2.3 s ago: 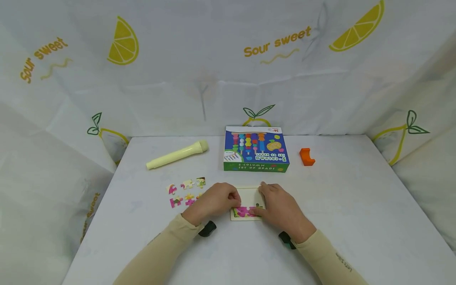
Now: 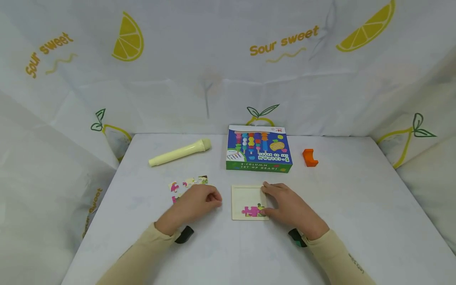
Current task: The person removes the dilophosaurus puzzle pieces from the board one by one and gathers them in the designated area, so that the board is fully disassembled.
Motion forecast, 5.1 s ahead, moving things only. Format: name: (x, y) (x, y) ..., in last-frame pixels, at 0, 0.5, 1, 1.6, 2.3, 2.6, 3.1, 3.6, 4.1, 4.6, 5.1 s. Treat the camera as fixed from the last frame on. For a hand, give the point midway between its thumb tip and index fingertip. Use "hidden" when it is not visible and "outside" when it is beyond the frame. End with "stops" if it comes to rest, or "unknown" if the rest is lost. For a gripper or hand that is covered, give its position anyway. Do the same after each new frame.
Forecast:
mostly pink edge puzzle piece: (251, 211) (251, 211) (253, 211) (253, 211) (253, 212) (243, 207) (201, 208) (196, 211) stops
left hand: (225, 206) (252, 214) (253, 215) (254, 214) (254, 209) (245, 205) (204, 207) (199, 210) (217, 204) (263, 211) (265, 213)

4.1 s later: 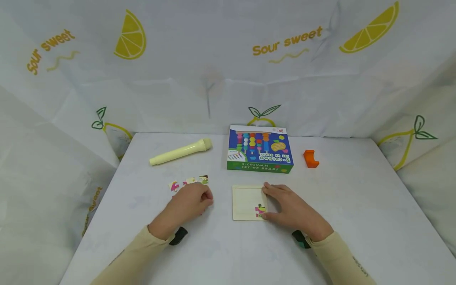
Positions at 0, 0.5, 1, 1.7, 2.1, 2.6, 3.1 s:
green, yellow and pink puzzle piece: (261, 211) (261, 211) (262, 211) (262, 211) (261, 211) (259, 211) (216, 208)
left hand: (217, 204) (264, 211) (266, 213) (266, 211) (266, 207) (264, 206) (221, 204)

